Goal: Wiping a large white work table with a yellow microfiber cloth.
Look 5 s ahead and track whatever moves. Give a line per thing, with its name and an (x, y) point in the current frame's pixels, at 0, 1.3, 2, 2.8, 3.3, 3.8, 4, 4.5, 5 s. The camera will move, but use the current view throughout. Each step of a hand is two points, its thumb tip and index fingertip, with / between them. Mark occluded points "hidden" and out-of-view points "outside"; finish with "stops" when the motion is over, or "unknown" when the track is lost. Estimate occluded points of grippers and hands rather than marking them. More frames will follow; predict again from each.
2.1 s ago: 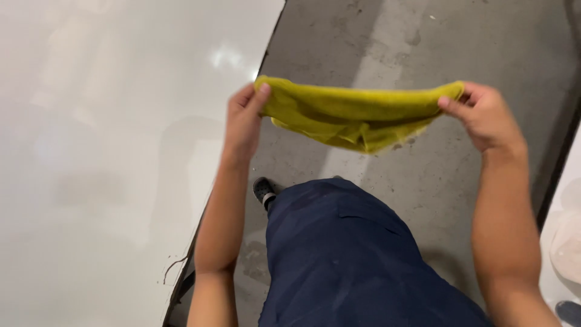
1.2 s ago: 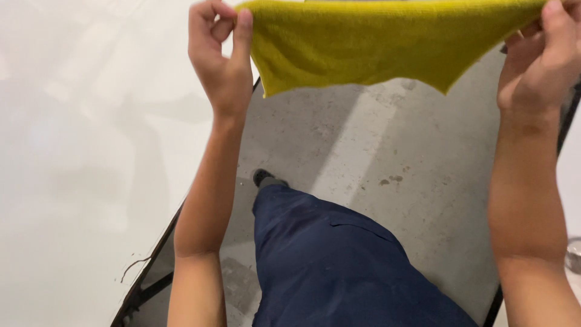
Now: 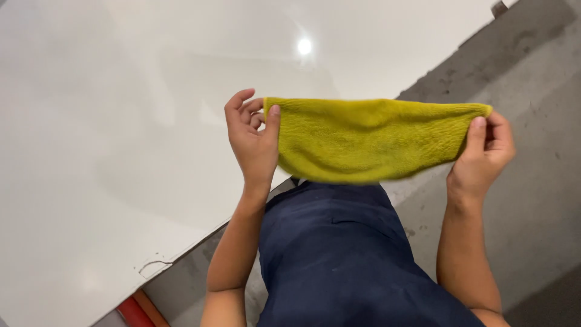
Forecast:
yellow microfiber cloth: (370, 138) (290, 150) (291, 96) (294, 111) (271, 24) (260, 133) (252, 154) outside (269, 51)
left hand: (283, 111)/(260, 93) (274, 163)/(243, 146) (234, 112)/(231, 104) (215, 249)/(217, 243) (218, 268)/(230, 256) (216, 263)/(229, 251) (212, 259)/(226, 252) (204, 250)/(209, 268) (211, 70)/(196, 73)
right hand: (485, 120)/(476, 119) (314, 136)/(295, 106) (331, 71)/(325, 59) (286, 139)/(270, 113) (254, 38)/(247, 9) (252, 132)/(243, 111) (241, 169)/(227, 151) (266, 11)/outside (255, 56)/(249, 32)

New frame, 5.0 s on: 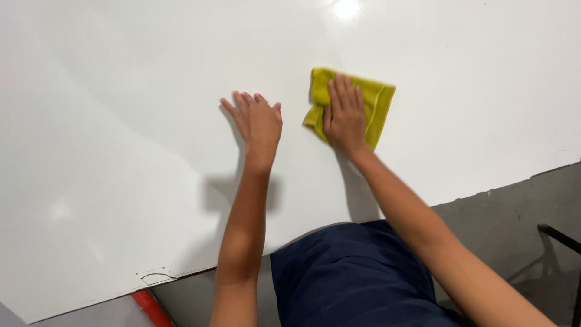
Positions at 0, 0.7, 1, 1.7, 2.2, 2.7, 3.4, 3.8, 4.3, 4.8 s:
yellow microfiber cloth: (350, 107) (359, 25) (358, 48) (339, 82) (334, 43) (332, 69) (320, 145) (265, 175) (348, 99) (379, 189)
left hand: (277, 102)/(256, 95) (287, 85)/(266, 105) (291, 82)/(267, 102) (315, 83)/(315, 65) (305, 39)/(307, 37) (304, 66)/(306, 62) (290, 162)/(292, 147) (244, 238)/(238, 232) (254, 242)/(248, 233) (288, 259)/(285, 250)
right hand: (331, 103)/(337, 77) (346, 20)/(343, 15) (347, 32)/(345, 27) (322, 82)/(321, 61) (314, 39)/(310, 22) (312, 65)/(310, 46) (297, 155)/(291, 132) (245, 188)/(230, 170) (316, 99)/(326, 69) (359, 180)/(366, 157)

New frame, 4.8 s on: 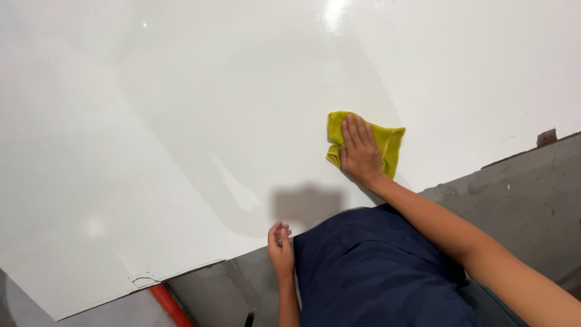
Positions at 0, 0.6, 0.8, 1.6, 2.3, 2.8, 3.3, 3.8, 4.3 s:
yellow microfiber cloth: (365, 147) (385, 30) (370, 58) (311, 72) (337, 99) (422, 120) (368, 201) (464, 157) (440, 140)
left hand: (284, 228)/(281, 221) (280, 268)/(278, 261) (285, 269)/(284, 263) (225, 245)/(244, 230) (225, 241)/(249, 233) (227, 242)/(248, 234) (240, 273)/(249, 254) (299, 274)/(314, 261) (310, 285)/(306, 272)
right hand: (344, 141)/(348, 116) (352, 16)/outside (348, 53)/(352, 36) (290, 74)/(297, 41) (316, 97)/(328, 68) (392, 119)/(396, 92) (357, 211)/(347, 194) (437, 156)/(454, 133) (415, 138)/(418, 116)

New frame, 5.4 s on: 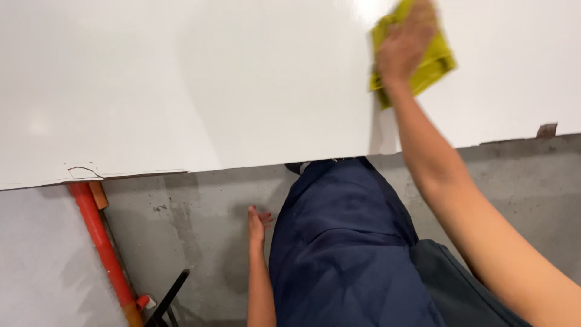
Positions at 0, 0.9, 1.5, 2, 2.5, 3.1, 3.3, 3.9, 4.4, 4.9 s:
yellow microfiber cloth: (411, 53) outside (449, 0) (267, 47) outside (243, 83) (356, 8) (219, 45) (289, 57) (187, 24)
left hand: (249, 205)/(254, 202) (205, 178)/(210, 165) (209, 180)/(214, 170) (202, 175)/(209, 170) (198, 177)/(208, 175) (202, 186)/(214, 182) (206, 187)/(220, 181) (204, 181)/(216, 180) (226, 196)/(238, 195) (162, 218)/(167, 219)
right hand: (400, 24)/(429, 2) outside outside (250, 49)/(248, 16) outside (237, 92)/(221, 67) (338, 26)/outside (200, 50)/(197, 26) (270, 55)/(270, 25) (155, 35)/(170, 31)

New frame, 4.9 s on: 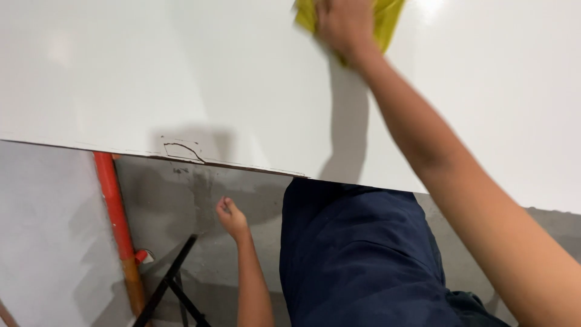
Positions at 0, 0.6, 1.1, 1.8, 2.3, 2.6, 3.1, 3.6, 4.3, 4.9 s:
yellow microfiber cloth: (350, 18) (392, 98) (381, 89) (388, 108) (527, 157) (474, 156) (497, 159) (457, 149) (443, 149) (518, 164)
left hand: (231, 199)/(232, 199) (252, 149)/(252, 142) (268, 130)/(270, 122) (402, 119)/(405, 87) (531, 168)/(556, 155) (477, 171)/(491, 151) (500, 176)/(507, 163) (469, 171)/(477, 157) (448, 164)/(458, 150) (528, 170)/(540, 151)
right hand: (315, 22)/(323, 18) (374, 93)/(389, 66) (376, 78)/(403, 62) (367, 111)/(385, 87) (500, 141)/(534, 143) (455, 146)/(489, 151) (470, 149)/(501, 158) (434, 147)/(458, 149) (419, 147)/(446, 144) (493, 145)/(523, 143)

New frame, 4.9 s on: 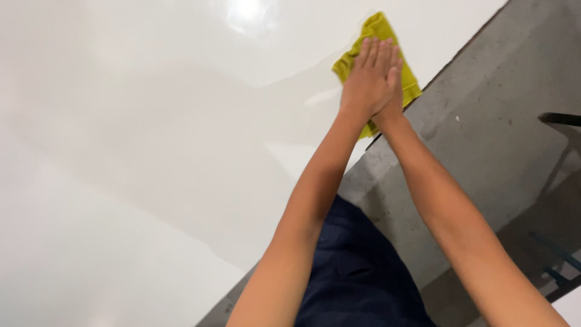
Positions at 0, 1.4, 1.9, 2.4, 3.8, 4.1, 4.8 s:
yellow microfiber cloth: (376, 74) (309, 30) (289, 32) (282, 54) outside (221, 52) outside
left hand: (386, 71)/(377, 43) (314, 33)/(292, 9) (298, 37)/(272, 19) (289, 58)/(263, 46) (309, 242)/(308, 236) (322, 213)/(333, 203) (296, 210)/(303, 208)
right hand: (342, 87)/(356, 58) (314, 33)/outside (297, 38)/(277, 7) (288, 56)/(262, 33) outside (223, 50)/(200, 30) outside

